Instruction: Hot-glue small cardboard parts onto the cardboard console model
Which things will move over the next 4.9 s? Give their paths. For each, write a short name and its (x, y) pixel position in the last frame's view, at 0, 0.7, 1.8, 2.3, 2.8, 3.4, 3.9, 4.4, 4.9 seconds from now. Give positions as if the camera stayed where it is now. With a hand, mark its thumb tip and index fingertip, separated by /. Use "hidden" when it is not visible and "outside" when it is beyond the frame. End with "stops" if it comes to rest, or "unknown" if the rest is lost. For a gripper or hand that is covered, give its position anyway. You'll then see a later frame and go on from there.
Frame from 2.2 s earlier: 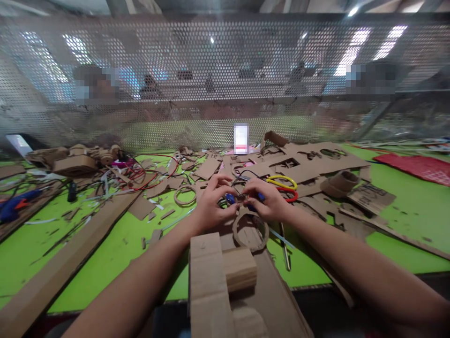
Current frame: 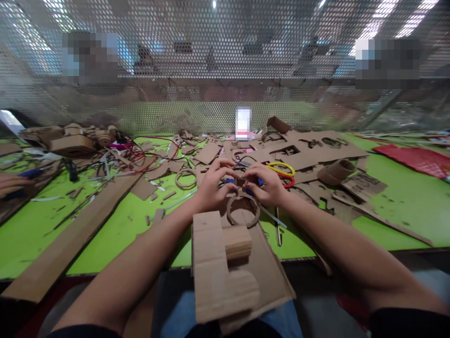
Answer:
cardboard ring with small tab: (243, 207) (251, 204) (244, 183) (234, 173) (217, 161) (211, 168) (216, 175) (217, 178) (217, 179)
blue hot glue gun: (245, 189) (245, 189) (245, 189) (245, 189) (241, 189) (268, 180) (260, 181) (256, 184) (254, 184)
left hand: (235, 184)/(238, 178) (244, 195)/(237, 186) (238, 189)/(228, 181) (224, 173)/(214, 165) (212, 161)/(199, 156) (220, 165)/(215, 159) (222, 168)/(221, 167) stops
right hand: (246, 184)/(242, 177) (247, 181)/(249, 171) (248, 173)/(249, 171) (256, 166)/(255, 164) (255, 190)/(238, 180) (255, 186)/(251, 178) (249, 188)/(252, 189) (247, 189)/(249, 189) (245, 188)/(250, 189)

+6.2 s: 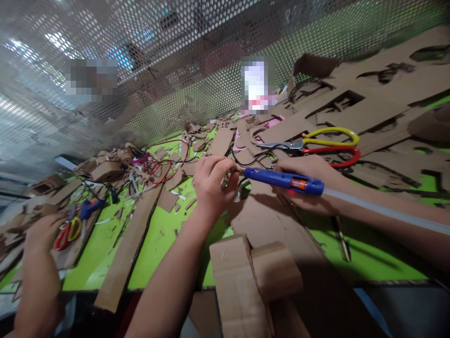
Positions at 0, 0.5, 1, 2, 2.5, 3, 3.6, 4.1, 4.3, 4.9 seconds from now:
cardboard ring with small tab: (232, 184) (232, 184) (233, 182) (242, 180) (249, 197) stops
blue hot glue gun: (285, 181) (286, 182) (286, 182) (301, 179) (307, 176) (309, 177) (307, 177) (305, 179) stops
left hand: (237, 171)/(236, 170) (236, 170)/(235, 169) (234, 168)/(232, 166) (244, 174)/(227, 163) (229, 178)/(219, 164) (232, 186)/(222, 170) (236, 188)/(221, 171) stops
right hand: (278, 192)/(281, 186) (274, 190)/(280, 187) (283, 189)/(282, 185) (280, 183)/(282, 180) (278, 180)/(282, 181) (282, 184)/(283, 184) stops

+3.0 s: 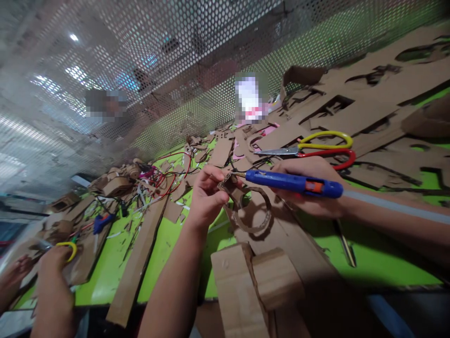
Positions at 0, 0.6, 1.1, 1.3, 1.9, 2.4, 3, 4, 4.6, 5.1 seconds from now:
cardboard ring with small tab: (249, 206) (247, 205) (247, 204) (247, 204) (248, 205) (248, 204) (246, 203) (237, 213) (244, 210) (240, 210)
blue hot glue gun: (295, 184) (294, 184) (294, 186) (293, 186) (293, 187) (292, 187) (290, 187) (297, 187) (310, 179) (298, 190)
left hand: (228, 196)/(219, 181) (232, 197)/(219, 181) (233, 198)/(219, 183) (232, 198)/(220, 182) (232, 197)/(220, 182) (231, 198)/(220, 181) (231, 197)/(220, 182) (204, 189)/(208, 180) (216, 190)/(214, 179) (223, 193)/(220, 179)

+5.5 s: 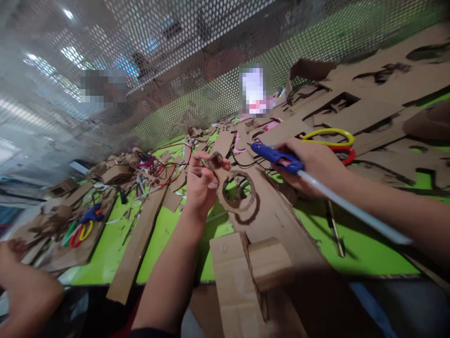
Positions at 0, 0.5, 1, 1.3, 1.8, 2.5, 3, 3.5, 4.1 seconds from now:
cardboard ring with small tab: (235, 189) (228, 186) (247, 199) (256, 211) (255, 217) (261, 221) (259, 223) (263, 220) (272, 190)
blue hot glue gun: (278, 159) (270, 174) stops
left hand: (207, 172)/(207, 161) (198, 168)/(199, 157) (232, 184)/(229, 168) (246, 190)/(244, 174) (244, 186)/(245, 174) (250, 189)/(251, 177) (250, 186)/(252, 180) (254, 191)/(254, 172) (202, 154)/(203, 160)
right hand: (276, 171)/(274, 156) (285, 179)/(270, 166) (266, 177)/(262, 168) (260, 183)/(260, 175) (262, 183)/(265, 167) (263, 191)/(263, 180) (262, 191)/(262, 183) (265, 188)/(264, 180) (275, 160)/(276, 152)

